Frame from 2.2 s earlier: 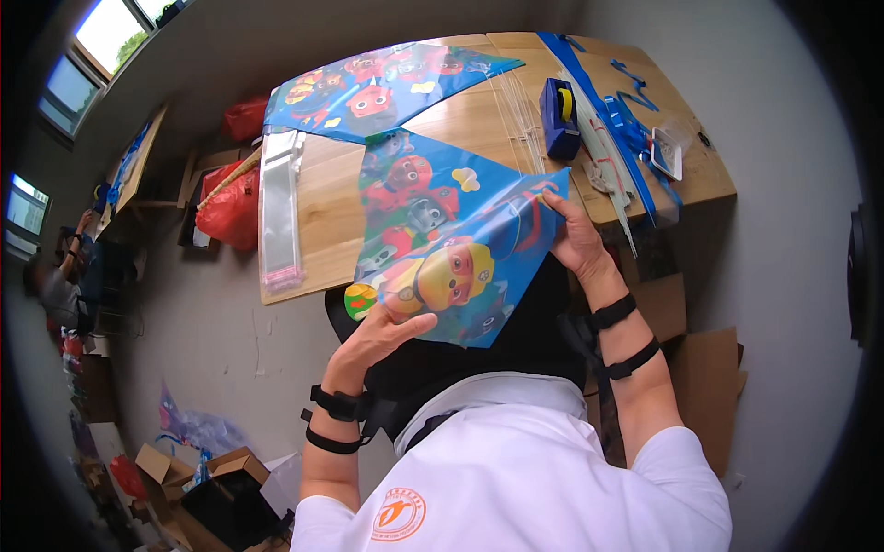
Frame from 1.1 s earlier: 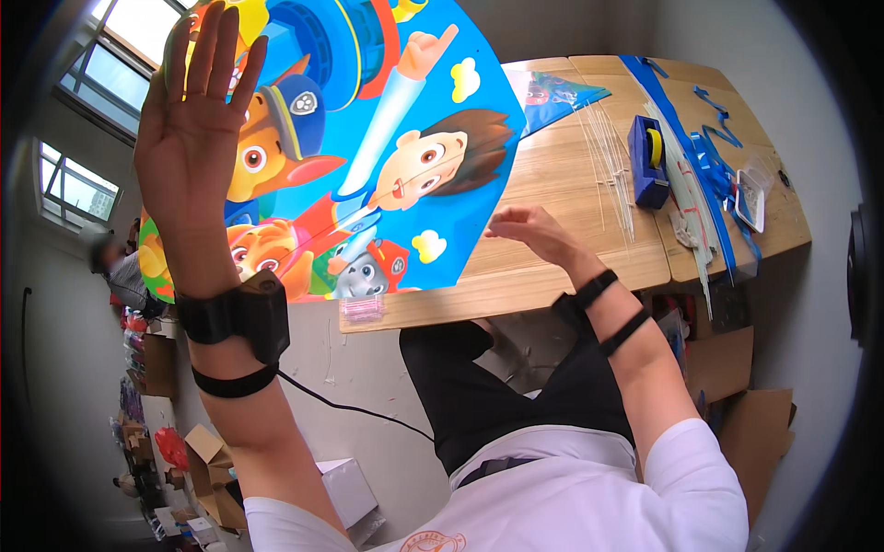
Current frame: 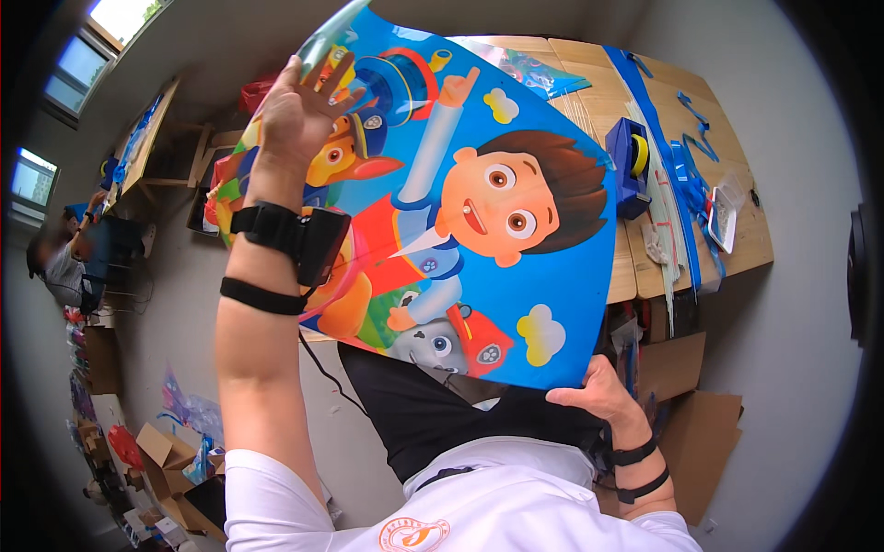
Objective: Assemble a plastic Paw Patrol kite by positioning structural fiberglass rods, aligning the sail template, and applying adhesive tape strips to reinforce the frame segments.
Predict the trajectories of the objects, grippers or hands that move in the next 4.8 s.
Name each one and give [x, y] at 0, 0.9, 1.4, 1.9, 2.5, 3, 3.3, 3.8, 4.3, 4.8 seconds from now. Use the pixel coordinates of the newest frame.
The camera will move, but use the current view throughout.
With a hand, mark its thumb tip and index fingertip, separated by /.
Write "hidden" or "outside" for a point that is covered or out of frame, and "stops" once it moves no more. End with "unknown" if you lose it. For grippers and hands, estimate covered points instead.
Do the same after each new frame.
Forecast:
blue Paw Patrol kite sail: [407, 232] [442, 255] [435, 256] [438, 246] [429, 248] [435, 248] [434, 247] [435, 250] [436, 248] [462, 286]
left hand: [291, 59]/[325, 45] [376, 263]/[357, 235] [391, 298]/[353, 270] [409, 327]/[405, 294] [387, 290]/[361, 258] [386, 290]/[358, 259] [403, 325]/[375, 282] [397, 342]/[410, 310] [415, 349]/[404, 310] [562, 342]/[556, 272]
right hand: [549, 393]/[545, 374] [541, 377]/[556, 377] [454, 312]/[455, 295] [617, 357]/[627, 345] [436, 271]/[437, 233] [521, 239]/[541, 204] [534, 271]/[546, 234] [517, 340]/[518, 333] [515, 319]/[520, 319] [490, 375]/[494, 339]

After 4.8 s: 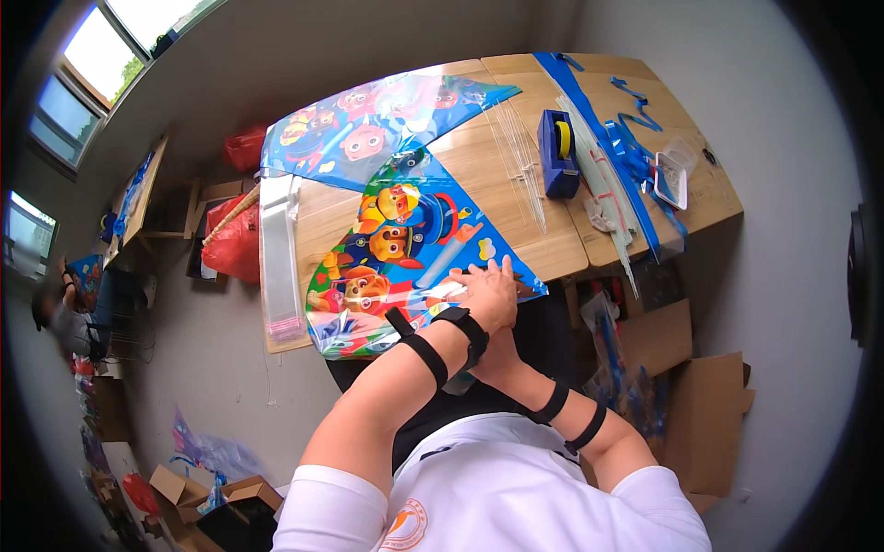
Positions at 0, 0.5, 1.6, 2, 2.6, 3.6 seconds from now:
blue Paw Patrol kite sail: [412, 276] [438, 175] [398, 241] [401, 243] [417, 235] [359, 222]
left hand: [517, 316]/[500, 255] [372, 63]/[372, 66] [325, 311]/[325, 308] [329, 308]/[329, 302] [338, 293]/[323, 301] [273, 264]/[272, 271]
right hand: [445, 349]/[444, 316] [465, 267]/[471, 254] [516, 330]/[510, 324] [489, 334]/[506, 322] [553, 275]/[560, 257] [507, 214]/[507, 200]

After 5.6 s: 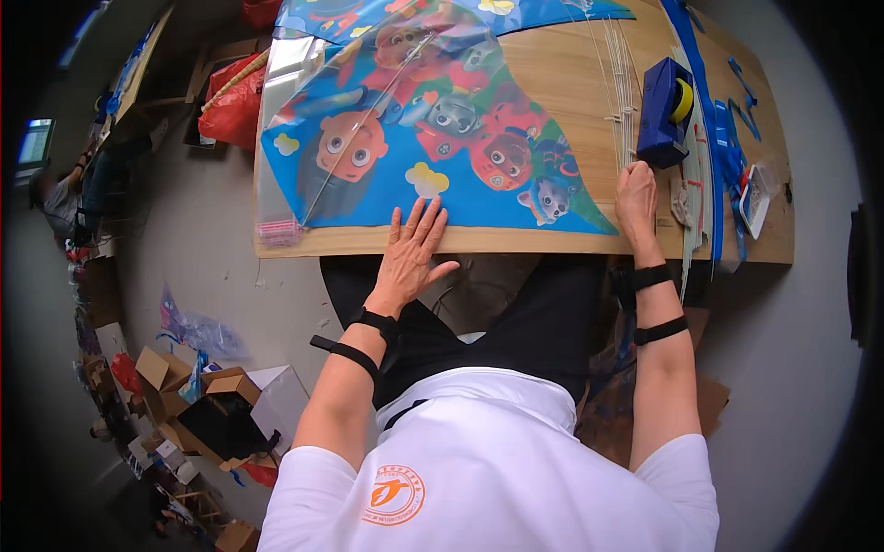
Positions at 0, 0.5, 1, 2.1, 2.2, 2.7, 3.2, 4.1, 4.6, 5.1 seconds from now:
thin white fiberglass rod: [623, 124] [470, 227] [466, 215] [476, 215] [477, 214] [492, 219] stops
left hand: [456, 265]/[445, 210] [482, 231]/[488, 202] [488, 226]/[490, 215] [490, 221]/[493, 208] [490, 217]/[490, 209] [480, 224]/[485, 207] [480, 223]/[489, 206] [486, 219]/[491, 205] stops
right hand: [625, 168]/[630, 171] [539, 228]/[545, 216] [527, 223]/[529, 214] [509, 214]/[510, 211] [511, 213]/[511, 210] [523, 218]/[520, 215] stops

